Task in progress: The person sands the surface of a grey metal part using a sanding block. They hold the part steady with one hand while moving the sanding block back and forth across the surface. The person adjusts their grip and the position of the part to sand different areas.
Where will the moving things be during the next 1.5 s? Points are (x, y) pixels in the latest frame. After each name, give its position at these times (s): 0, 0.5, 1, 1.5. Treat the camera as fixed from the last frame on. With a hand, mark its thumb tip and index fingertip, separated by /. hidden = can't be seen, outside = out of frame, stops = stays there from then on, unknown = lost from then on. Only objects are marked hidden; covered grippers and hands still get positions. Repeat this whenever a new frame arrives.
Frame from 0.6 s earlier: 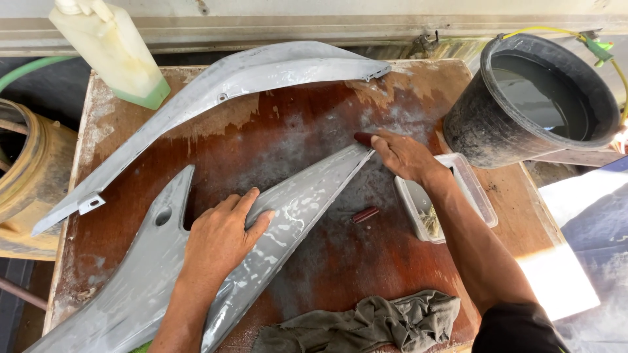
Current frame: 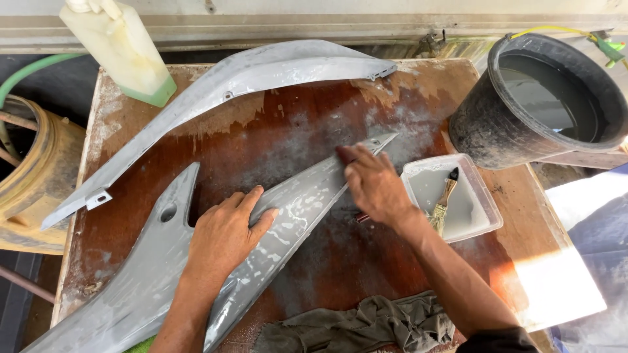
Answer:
dark red sanding block: (345, 155) (342, 157) (357, 153) (366, 159)
right hand: (345, 164)/(340, 176) (341, 168)/(340, 177) (354, 167)/(352, 163) (359, 176)/(358, 157)

